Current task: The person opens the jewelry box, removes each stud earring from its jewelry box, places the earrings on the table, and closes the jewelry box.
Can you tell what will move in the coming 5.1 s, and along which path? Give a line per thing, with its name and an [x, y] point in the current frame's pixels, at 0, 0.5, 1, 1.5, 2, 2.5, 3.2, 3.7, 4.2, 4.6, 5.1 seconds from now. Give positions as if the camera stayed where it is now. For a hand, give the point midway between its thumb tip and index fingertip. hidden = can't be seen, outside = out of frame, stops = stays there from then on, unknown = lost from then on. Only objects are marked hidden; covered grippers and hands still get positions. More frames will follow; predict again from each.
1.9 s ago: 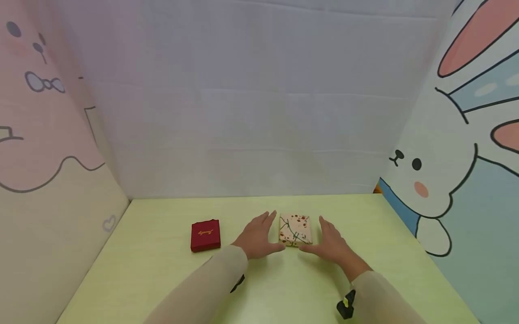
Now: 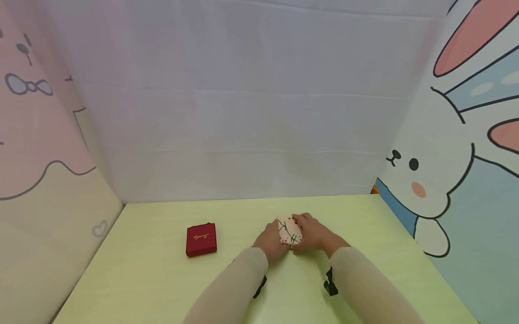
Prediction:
cream floral jewelry box lid: [290, 230] [289, 231] [285, 233] [274, 243] [261, 262] [253, 273] [252, 280] stops
left hand: [283, 231] [290, 231] [282, 236] [264, 245] [252, 264] [244, 278] [243, 286] [241, 287] [243, 285] [242, 281] [242, 280]
right hand: [291, 233] [290, 234] [284, 235] [273, 244] [260, 261] [253, 274] [250, 281] [246, 283] stops

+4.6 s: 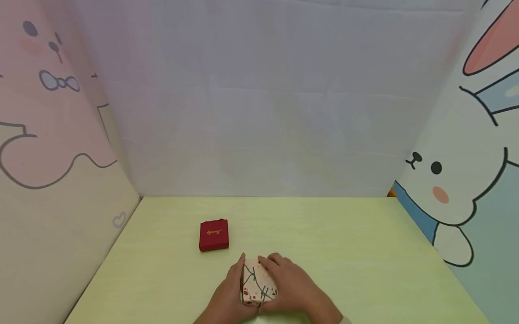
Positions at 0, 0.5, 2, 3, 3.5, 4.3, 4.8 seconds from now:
cream floral jewelry box lid: [260, 281] [261, 277] [267, 270] [306, 233] stops
right hand: [255, 281] [256, 278] [263, 269] [304, 235] stops

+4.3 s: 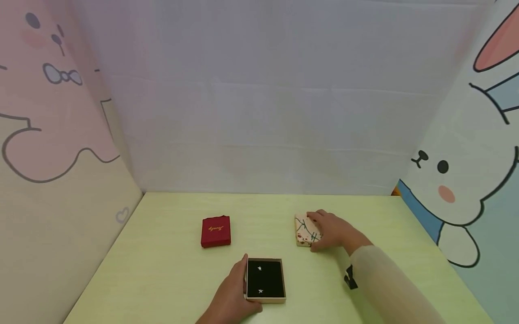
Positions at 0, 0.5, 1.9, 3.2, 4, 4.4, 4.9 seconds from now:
right hand: [307, 230] [306, 230] [292, 243] [258, 269] stops

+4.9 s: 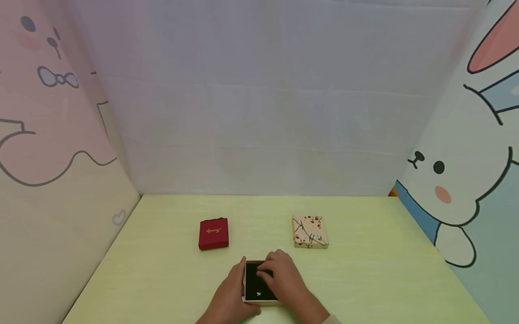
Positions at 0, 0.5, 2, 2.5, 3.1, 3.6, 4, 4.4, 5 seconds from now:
silver star stud earring: [258, 271] [257, 274] [277, 264] [309, 253] [321, 252] [318, 257] [318, 259] [318, 259] hidden
right hand: [255, 273] [256, 277] [277, 266] [309, 254] [321, 253] [320, 258] stops

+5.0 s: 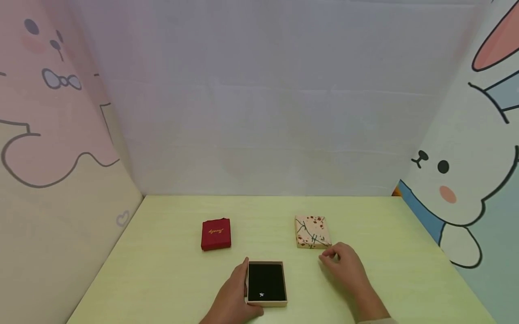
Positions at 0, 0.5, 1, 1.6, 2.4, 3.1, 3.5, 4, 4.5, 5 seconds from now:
silver star stud earring: [261, 294] [261, 294] [261, 294] [261, 294] [261, 295] [260, 295] [261, 297] [262, 295] [263, 296] [276, 282]
right hand: [321, 257] [305, 260] [285, 270] [268, 281] [256, 293] [258, 298] [261, 298] [260, 297] [262, 298] [274, 282]

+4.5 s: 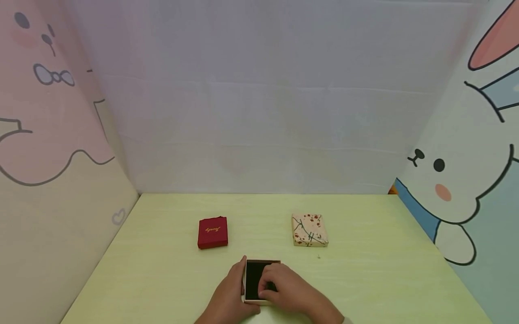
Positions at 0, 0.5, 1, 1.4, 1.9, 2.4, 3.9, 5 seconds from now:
silver star stud earring: [259, 294] [273, 280] [294, 261] [307, 252] [306, 255] [306, 260] hidden [307, 259]
right hand: [259, 296] [271, 280] [293, 262] [307, 252] [307, 255] [306, 259] [306, 253] [307, 223]

